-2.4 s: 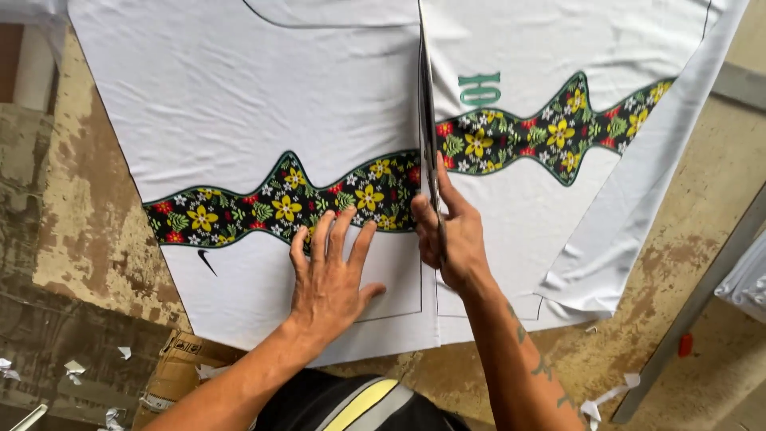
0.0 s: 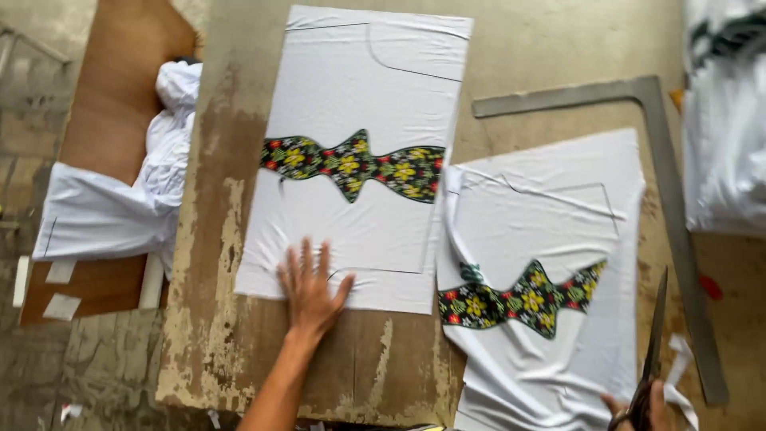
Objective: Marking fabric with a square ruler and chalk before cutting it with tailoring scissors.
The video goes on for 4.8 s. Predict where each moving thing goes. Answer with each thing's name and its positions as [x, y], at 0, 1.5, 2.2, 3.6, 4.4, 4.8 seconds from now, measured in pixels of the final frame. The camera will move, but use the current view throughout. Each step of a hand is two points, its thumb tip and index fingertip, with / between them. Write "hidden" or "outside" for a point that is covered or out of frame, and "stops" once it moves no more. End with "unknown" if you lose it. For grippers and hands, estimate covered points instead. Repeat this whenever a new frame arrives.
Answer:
large tailoring scissors: [650, 365] [618, 414] hidden hidden hidden hidden
white floral fabric panel with swoosh logo: [353, 162] [307, 114] stops
white floral fabric panel with green lettering: [539, 293] [299, 344] [347, 230] [359, 298] [348, 315] [351, 313]
left hand: [355, 275]/[331, 239] [62, 267]/[80, 249] [212, 111]/[200, 95] [219, 375]/[201, 362] [180, 394]/[161, 378] [212, 394]/[197, 380]
right hand: [613, 397]/[660, 383] [446, 317]/[433, 296] [404, 145]/[449, 135] [434, 384]/[448, 385] [459, 398]/[470, 392] [432, 401]/[446, 399]

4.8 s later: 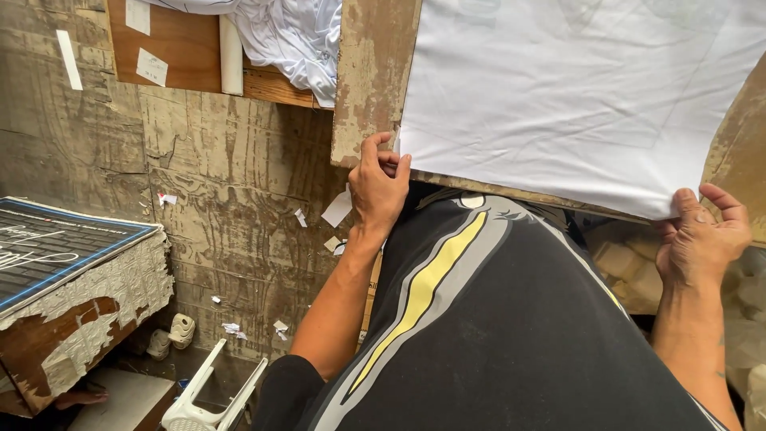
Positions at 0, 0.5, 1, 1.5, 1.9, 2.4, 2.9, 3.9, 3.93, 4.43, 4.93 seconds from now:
white floral fabric panel with green lettering: [574, 78] [565, 79] [568, 77] [575, 57] [580, 27] outside [577, 21] [578, 21] [576, 24] [563, 37] [560, 48]
left hand: [407, 157]/[390, 139] [403, 157]/[387, 136] [402, 155]/[385, 136] [397, 165]/[386, 133] [397, 168]/[382, 137] [445, 149]/[442, 113] outside outside outside outside outside
right hand: [681, 191]/[705, 189] [680, 185]/[708, 185] [680, 195]/[711, 197] [659, 201]/[696, 198] [654, 209]/[690, 205] [669, 113]/[699, 99] outside outside outside outside outside

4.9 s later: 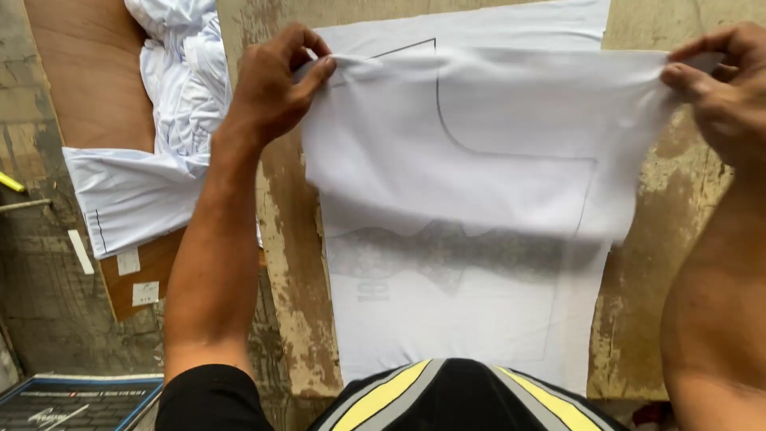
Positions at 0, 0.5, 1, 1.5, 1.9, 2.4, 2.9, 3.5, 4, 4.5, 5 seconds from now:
white floral fabric panel with swoosh logo: [503, 29] [503, 29] [503, 29] hidden hidden hidden hidden [463, 330] [463, 306] [465, 297] [466, 289]
white floral fabric panel with green lettering: [467, 227] [472, 223] [481, 215] [453, 163] [453, 163] [478, 172] [480, 162] [487, 128] [486, 133] [487, 123] [487, 120]
left hand: [330, 63]/[324, 62] [336, 31]/[321, 39] [351, 64]/[351, 44] [328, 194]/[321, 169] [350, 357]/[349, 341] [350, 350]/[346, 344] [353, 384]/[348, 380] [347, 266]/[342, 269] [348, 238]/[337, 237] [343, 231]/[335, 234] [339, 225]/[332, 229]
right hand: [662, 63]/[681, 51] [634, 13]/outside [531, 97]/[556, 49] unknown

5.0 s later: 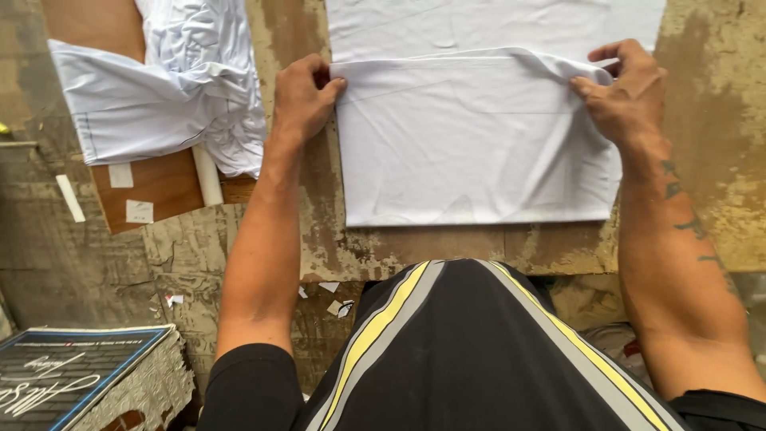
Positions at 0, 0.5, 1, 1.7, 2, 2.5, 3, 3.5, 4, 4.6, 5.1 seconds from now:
white floral fabric panel with swoosh logo: [473, 141] [474, 133] [459, 125] stops
white floral fabric panel with green lettering: [491, 30] [493, 27] [621, 131] stops
metal L-shaped square ruler: outside outside outside outside outside outside outside [560, 114] [522, 207] [542, 189] [535, 189]
left hand: [343, 80]/[335, 83] [400, 130]/[374, 81] [421, 208]/[400, 158] [415, 247]/[385, 209] [463, 254]/[435, 205] [519, 250]/[508, 212] [612, 195]/[584, 149] [652, 77]/[599, 82] [325, 230]/[329, 213] [228, 199]/[185, 201] [225, 212]/[185, 216]
right hand: [574, 78]/[594, 59] [556, 104]/[572, 79] [514, 192]/[550, 132] [550, 229]/[580, 183] outside outside unknown

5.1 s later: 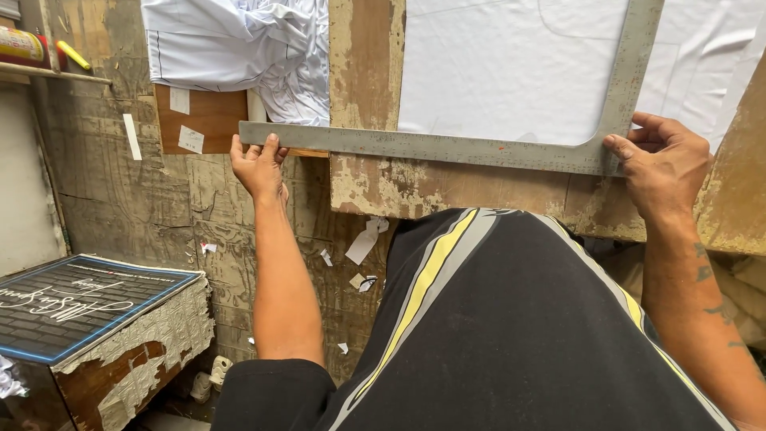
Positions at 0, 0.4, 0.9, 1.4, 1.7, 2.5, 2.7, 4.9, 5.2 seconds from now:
metal L-shaped square ruler: [606, 157] [605, 160] [587, 160] [599, 163] [599, 159] [597, 160] [597, 161] [578, 164] [578, 164]
red tailor's chalk: hidden hidden hidden hidden hidden hidden hidden outside [650, 44]
left hand: [273, 137]/[234, 138] [273, 137]/[235, 138] [269, 139]/[230, 138] [276, 135]/[250, 148] [301, 134]/[291, 137] [310, 138]/[298, 136] [307, 135]/[299, 143] [570, 125]/[576, 106] [571, 129]/[581, 100]
right hand: [604, 137]/[632, 118] [605, 138]/[627, 120] [600, 140]/[621, 132] [604, 142]/[626, 131] [600, 136]/[623, 129] [604, 135]/[626, 129] [607, 136]/[628, 128] outside [668, 47]/[667, 42]

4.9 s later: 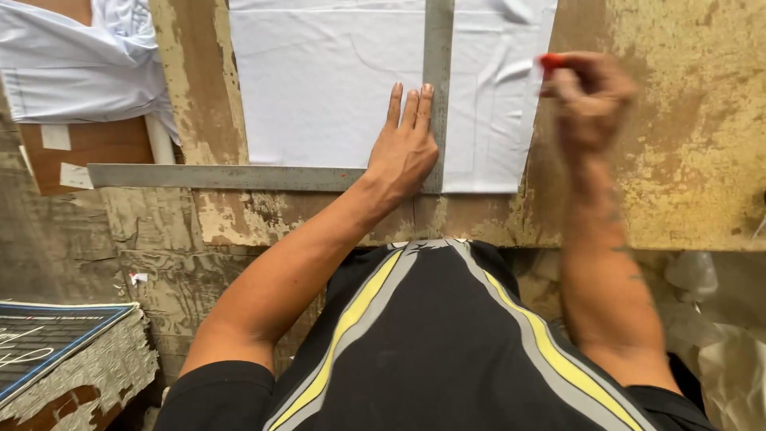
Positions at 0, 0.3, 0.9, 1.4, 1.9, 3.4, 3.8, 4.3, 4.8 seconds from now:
metal L-shaped square ruler: [431, 178] [431, 178] [431, 178] [431, 178] [428, 177] [321, 179] [318, 179] [318, 179] [381, 288]
red tailor's chalk: [549, 62] [449, 76] [449, 79] [452, 94] [447, 259] [379, 188] [335, 83] hidden hidden
left hand: [410, 148]/[415, 129] [414, 150]/[419, 123] [413, 163]/[425, 112] [416, 189]/[429, 106] [411, 193]/[416, 124] [261, 190]/[267, 175] [258, 189]/[261, 172] [257, 187]/[259, 171] [215, 284]/[245, 248]
right hand: [564, 63]/[560, 57] [462, 79]/[459, 75] [465, 78]/[462, 78] [452, 81]/[456, 92] [446, 264]/[452, 267] [378, 189]/[385, 188] [342, 87]/[335, 89] [344, 75]/[333, 75] [326, 301]/[382, 224]

